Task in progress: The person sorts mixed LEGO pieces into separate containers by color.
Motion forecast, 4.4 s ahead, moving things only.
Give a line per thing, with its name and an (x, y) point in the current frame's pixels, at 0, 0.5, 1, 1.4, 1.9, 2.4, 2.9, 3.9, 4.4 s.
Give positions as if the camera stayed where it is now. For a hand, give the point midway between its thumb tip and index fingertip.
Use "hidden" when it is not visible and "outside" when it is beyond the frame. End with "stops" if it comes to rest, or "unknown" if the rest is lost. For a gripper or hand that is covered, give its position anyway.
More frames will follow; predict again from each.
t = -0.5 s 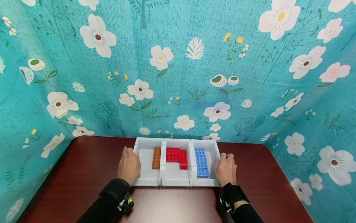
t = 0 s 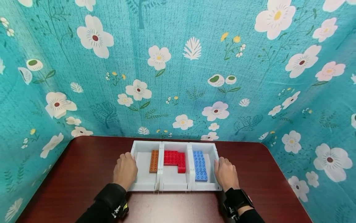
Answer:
left hand: (131, 159) (130, 158) (134, 146) (137, 143) (139, 146) (138, 149) (138, 149) (138, 145) unknown
right hand: (218, 163) (219, 164) (218, 150) (216, 148) (215, 149) (216, 153) (215, 152) (213, 149) unknown

